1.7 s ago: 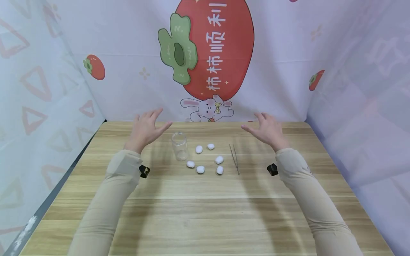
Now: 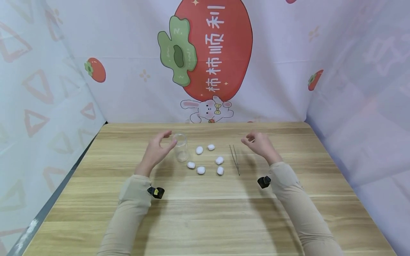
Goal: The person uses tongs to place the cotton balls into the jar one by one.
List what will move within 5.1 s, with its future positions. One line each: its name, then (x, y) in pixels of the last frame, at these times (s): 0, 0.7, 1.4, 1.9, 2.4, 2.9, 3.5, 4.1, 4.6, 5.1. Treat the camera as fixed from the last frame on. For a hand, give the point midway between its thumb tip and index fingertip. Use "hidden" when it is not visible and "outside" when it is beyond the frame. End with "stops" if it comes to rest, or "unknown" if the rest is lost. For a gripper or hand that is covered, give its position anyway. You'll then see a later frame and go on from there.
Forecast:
left hand: (174, 136) (176, 143) (178, 146) (180, 147) stops
right hand: (245, 139) (241, 146) (239, 151) (238, 155) (237, 158) stops

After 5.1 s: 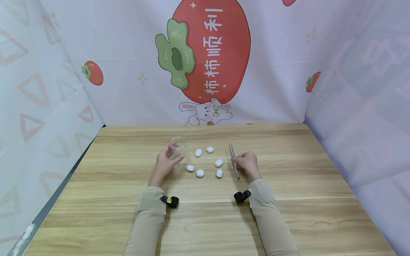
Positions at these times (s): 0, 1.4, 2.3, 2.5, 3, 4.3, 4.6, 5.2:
right hand: (234, 161) (231, 162) (235, 163) (235, 164) (237, 164) (239, 170) stops

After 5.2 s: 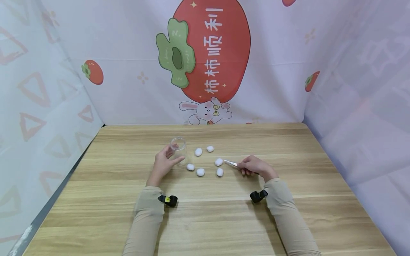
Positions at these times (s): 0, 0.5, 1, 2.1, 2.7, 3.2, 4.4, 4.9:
metal tweezers: (238, 166) (237, 167) (235, 167) (233, 167) (233, 165) (232, 162) (225, 153) (219, 149)
white cotton ball: (218, 162) (218, 162) (218, 162) (217, 162) (217, 160) (216, 158) (209, 149) (202, 145)
right hand: (239, 170) (237, 171) (235, 170) (235, 169) (234, 168) (234, 165) (228, 156) (221, 153)

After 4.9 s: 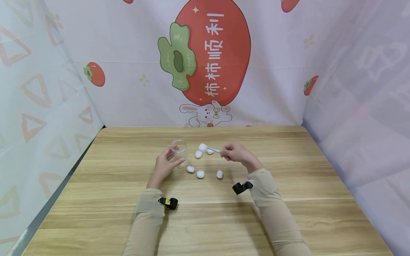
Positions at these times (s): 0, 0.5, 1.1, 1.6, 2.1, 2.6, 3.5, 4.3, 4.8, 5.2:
metal tweezers: (219, 151) (213, 148) (206, 148) (204, 147) (198, 148) (197, 147) (194, 148) (203, 154) (207, 158) (208, 163)
white cotton ball: (202, 147) (196, 144) (190, 143) (186, 143) (182, 144) (181, 145) (182, 160) stops
right hand: (222, 155) (216, 153) (209, 152) (206, 151) (201, 152) (200, 152) (197, 153) (206, 159) (210, 163) (211, 167)

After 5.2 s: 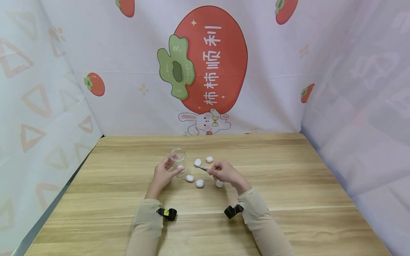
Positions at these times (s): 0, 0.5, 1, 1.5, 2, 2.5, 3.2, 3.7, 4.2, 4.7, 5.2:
metal tweezers: (208, 171) (207, 175) (204, 177) (203, 178) (203, 179) (203, 179) (202, 179) (202, 177) (203, 175) (207, 173) (210, 168)
white cotton ball: (190, 178) (190, 178) (190, 178) (190, 178) (190, 178) (189, 179) (189, 178) (189, 175) (190, 172) (193, 169) (196, 163)
right hand: (210, 175) (209, 179) (207, 182) (206, 183) (205, 183) (204, 184) (204, 184) (205, 182) (207, 180) (210, 178) (213, 174)

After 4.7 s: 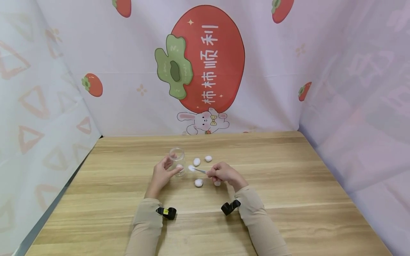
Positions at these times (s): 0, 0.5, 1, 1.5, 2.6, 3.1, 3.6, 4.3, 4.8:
metal tweezers: (206, 172) (209, 167) (210, 164) (210, 161) (205, 157) (200, 158) stops
white cotton ball: (192, 168) (195, 163) (196, 158) (195, 155) (190, 151) (186, 152) (185, 152) (184, 155) (184, 168)
right hand: (209, 177) (212, 173) (214, 169) (213, 165) (207, 162) (203, 162) stops

